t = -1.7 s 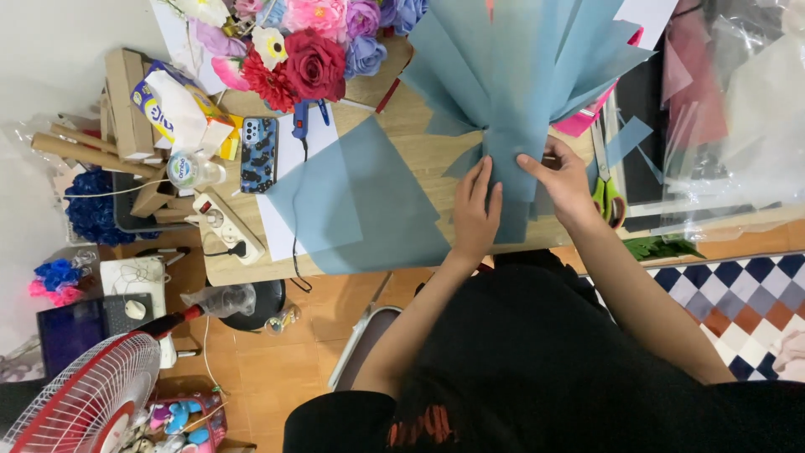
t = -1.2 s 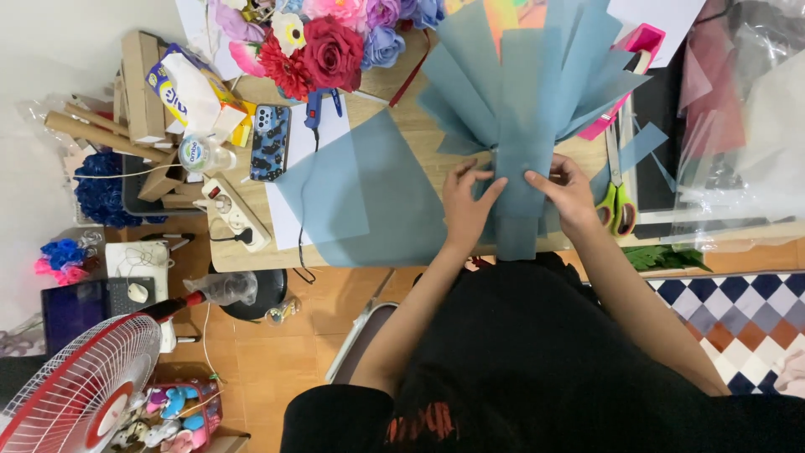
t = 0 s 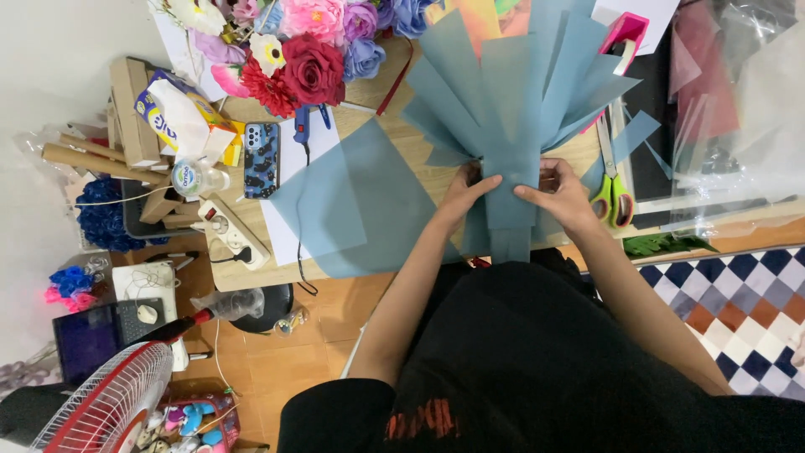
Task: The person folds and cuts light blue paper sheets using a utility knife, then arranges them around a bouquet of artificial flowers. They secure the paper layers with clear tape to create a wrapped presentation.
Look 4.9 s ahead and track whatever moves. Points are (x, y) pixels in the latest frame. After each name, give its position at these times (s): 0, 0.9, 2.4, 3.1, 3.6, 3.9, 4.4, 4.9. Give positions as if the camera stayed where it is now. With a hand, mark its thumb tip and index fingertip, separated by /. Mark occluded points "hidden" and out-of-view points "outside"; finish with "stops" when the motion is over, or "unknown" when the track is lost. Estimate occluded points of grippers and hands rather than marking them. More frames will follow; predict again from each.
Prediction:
bouquet wrapped in light blue paper: (511, 123) (503, 123) (475, 113) (503, 69) (506, 76) (502, 76) (506, 68) (498, 71)
left hand: (510, 175)/(483, 160) (504, 178)/(479, 164) (479, 168)/(457, 158) (513, 124)/(475, 111) (510, 129)/(478, 116) (508, 127)/(475, 117) (511, 122)/(475, 112) (497, 132)/(472, 120)
right hand: (515, 189)/(535, 166) (508, 186)/(527, 166) (544, 154)/(551, 156) (583, 108)/(585, 109) (596, 101)/(587, 113) (600, 108)/(591, 123) (588, 120)/(584, 125) (592, 116)/(582, 131)

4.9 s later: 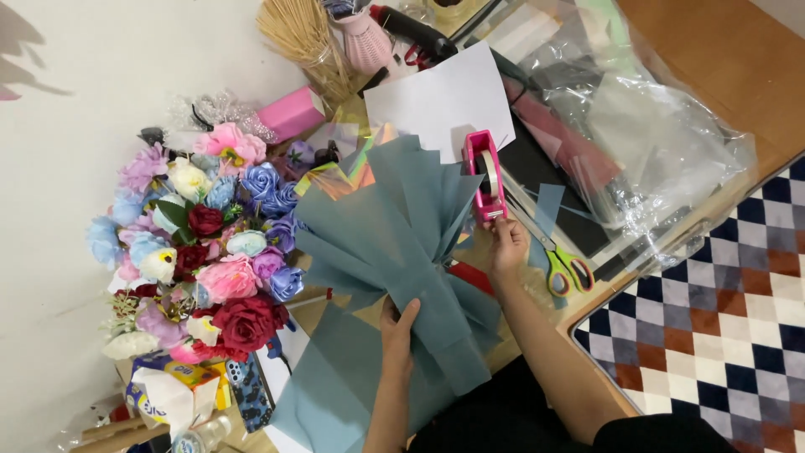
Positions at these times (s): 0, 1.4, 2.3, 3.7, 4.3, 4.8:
bouquet wrapped in light blue paper: (395, 242) (400, 250) (400, 248) (393, 241) (432, 260) (443, 281)
strip of clear tape: hidden (500, 218) (495, 250) (449, 264) (481, 281) (491, 304)
left hand: (419, 297)/(400, 283) (427, 297)/(404, 291) (423, 300)/(404, 286) (416, 295)/(400, 278) (443, 309)/(434, 290) (450, 331)/(447, 312)
right hand: (499, 219)/(499, 236) (499, 219)/(501, 236) (490, 244)/(491, 242) (444, 280)/(454, 245) (467, 291)/(484, 265) (476, 319)/(492, 292)

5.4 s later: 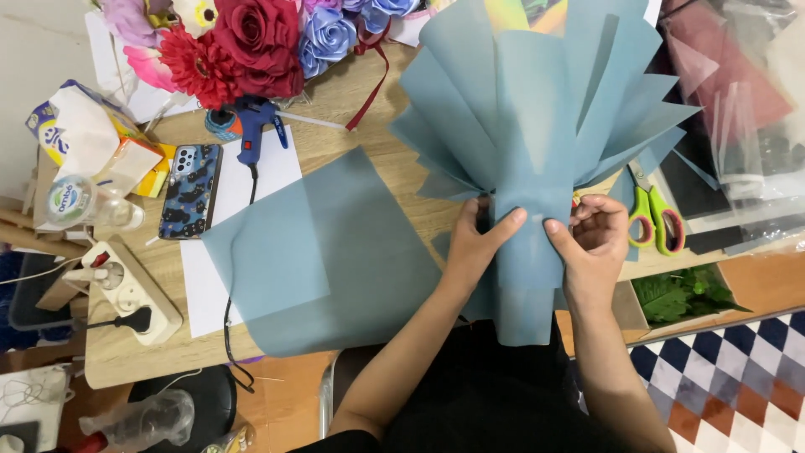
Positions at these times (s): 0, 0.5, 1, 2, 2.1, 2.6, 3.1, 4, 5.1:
bouquet wrapped in light blue paper: (533, 145) (530, 151) (525, 155) (544, 163) (545, 163) (546, 168) (546, 169) (547, 172) (535, 168)
strip of clear tape: (575, 208) (569, 213) (566, 220) (569, 218) (567, 219) (559, 226) (565, 223) (567, 227) (556, 225)
left hand: (529, 213)/(502, 201) (526, 224)/(495, 204) (523, 224)/(490, 206) (530, 239)/(503, 218) (530, 240)/(503, 221) (530, 241)/(502, 219) (529, 244)/(501, 222) (528, 246)/(504, 229) (513, 238)/(505, 217)
right hand: (549, 218)/(590, 198) (540, 226)/(582, 205) (559, 226)/(588, 207) (579, 220)/(588, 230) (577, 220)/(587, 231) (566, 225)/(587, 237) (574, 228)/(589, 241) (590, 228)/(595, 234) (589, 226)/(603, 239)

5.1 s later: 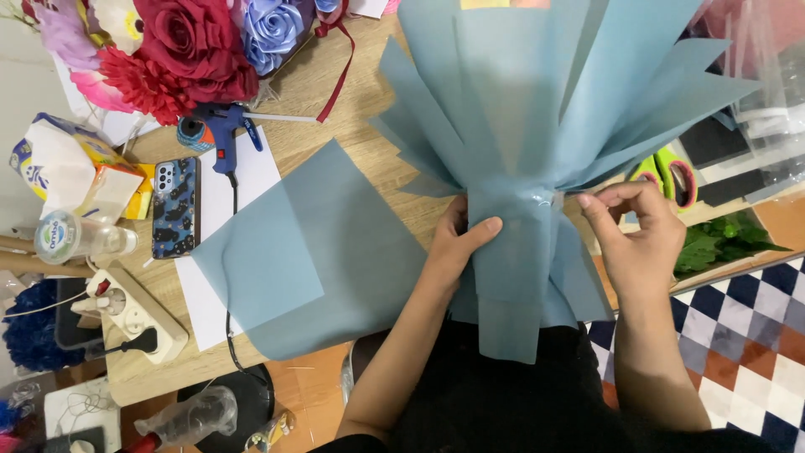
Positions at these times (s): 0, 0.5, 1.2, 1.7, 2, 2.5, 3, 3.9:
bouquet wrapped in light blue paper: (516, 138) (510, 136) (517, 143) (455, 123) (462, 142) (425, 126) (454, 123) (456, 108)
strip of clear tape: (546, 198) (540, 186) (497, 207) (486, 169) (481, 194) (460, 165) hidden hidden
strip of clear tape: hidden hidden hidden hidden hidden hidden (605, 12) (603, 56)
left hand: (497, 220)/(492, 195) (504, 216)/(486, 196) (514, 227)/(489, 207) (438, 203)/(444, 184) (428, 219)/(446, 201) (412, 203)/(421, 191) (455, 204)/(438, 185) (452, 171)/(443, 163)
right hand: (583, 195)/(599, 207) (575, 220)/(562, 195) (501, 274)/(492, 206) (586, 214)/(579, 202) (510, 247)/(503, 213) (648, 96)/(639, 82) (609, 11)/(619, 19) (610, 57)/(616, 70)

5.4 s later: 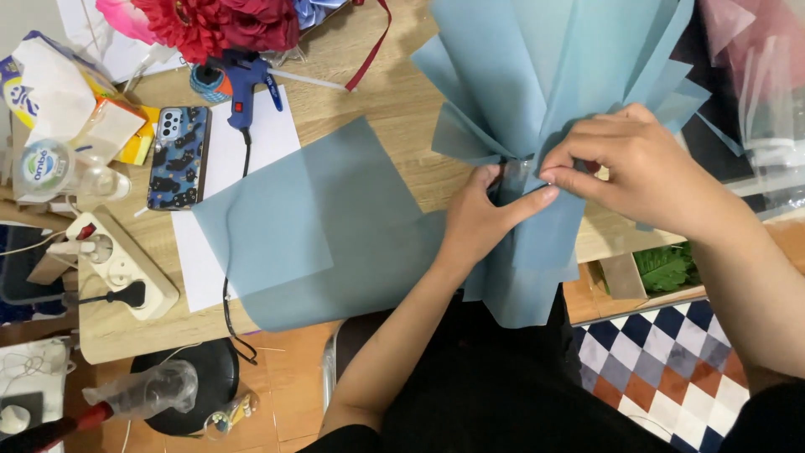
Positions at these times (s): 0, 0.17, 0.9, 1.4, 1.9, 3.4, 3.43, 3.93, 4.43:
bouquet wrapped in light blue paper: (547, 120) (547, 119) (547, 122) (546, 125) (535, 119) (555, 118) (559, 117) (549, 138) (551, 135)
left hand: (549, 191)/(502, 170) (553, 193)/(501, 171) (557, 197)/(508, 173) (558, 200)/(509, 171) (550, 193)/(500, 169) (538, 197)/(519, 178) (539, 199)/(521, 180) (524, 199)/(502, 189) (538, 208)/(504, 184)
right hand: (550, 180)/(549, 180) (550, 178)/(553, 180) (545, 150)/(584, 174) (540, 173)/(585, 155) (588, 122)/(529, 153) (601, 217)/(624, 172) (580, 225)/(616, 173) (536, 246)/(593, 188) (560, 245)/(621, 183)

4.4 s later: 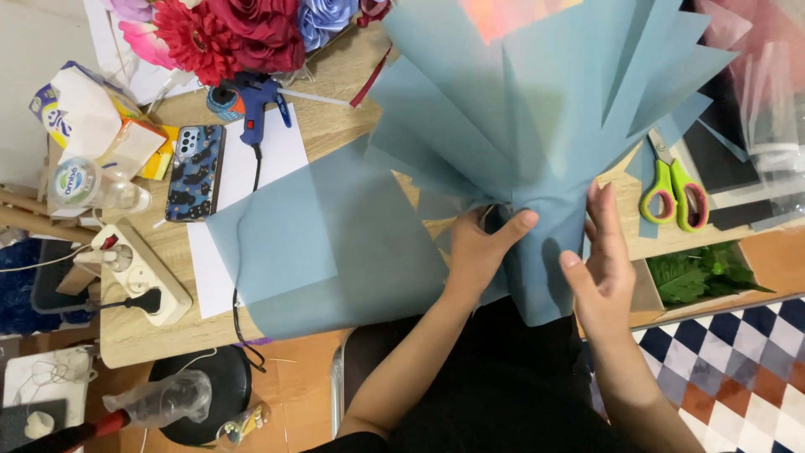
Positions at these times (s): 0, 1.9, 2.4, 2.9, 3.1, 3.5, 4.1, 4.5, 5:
bouquet wrapped in light blue paper: (543, 145) (525, 154) (536, 165) (563, 138) (542, 148) (533, 152) (503, 150) stops
loose light blue paper sheet: (330, 242) (330, 242) (330, 242) (367, 341) (367, 340) (376, 337) (347, 294) (347, 285) (343, 302)
left hand: (533, 216)/(502, 194) (497, 210)/(491, 197) (546, 246)/(541, 194) (393, 267)/(356, 236) (383, 263)/(351, 239) (381, 268)/(363, 257) (402, 177)/(381, 165) (366, 164)/(369, 152) (331, 299)/(328, 266)

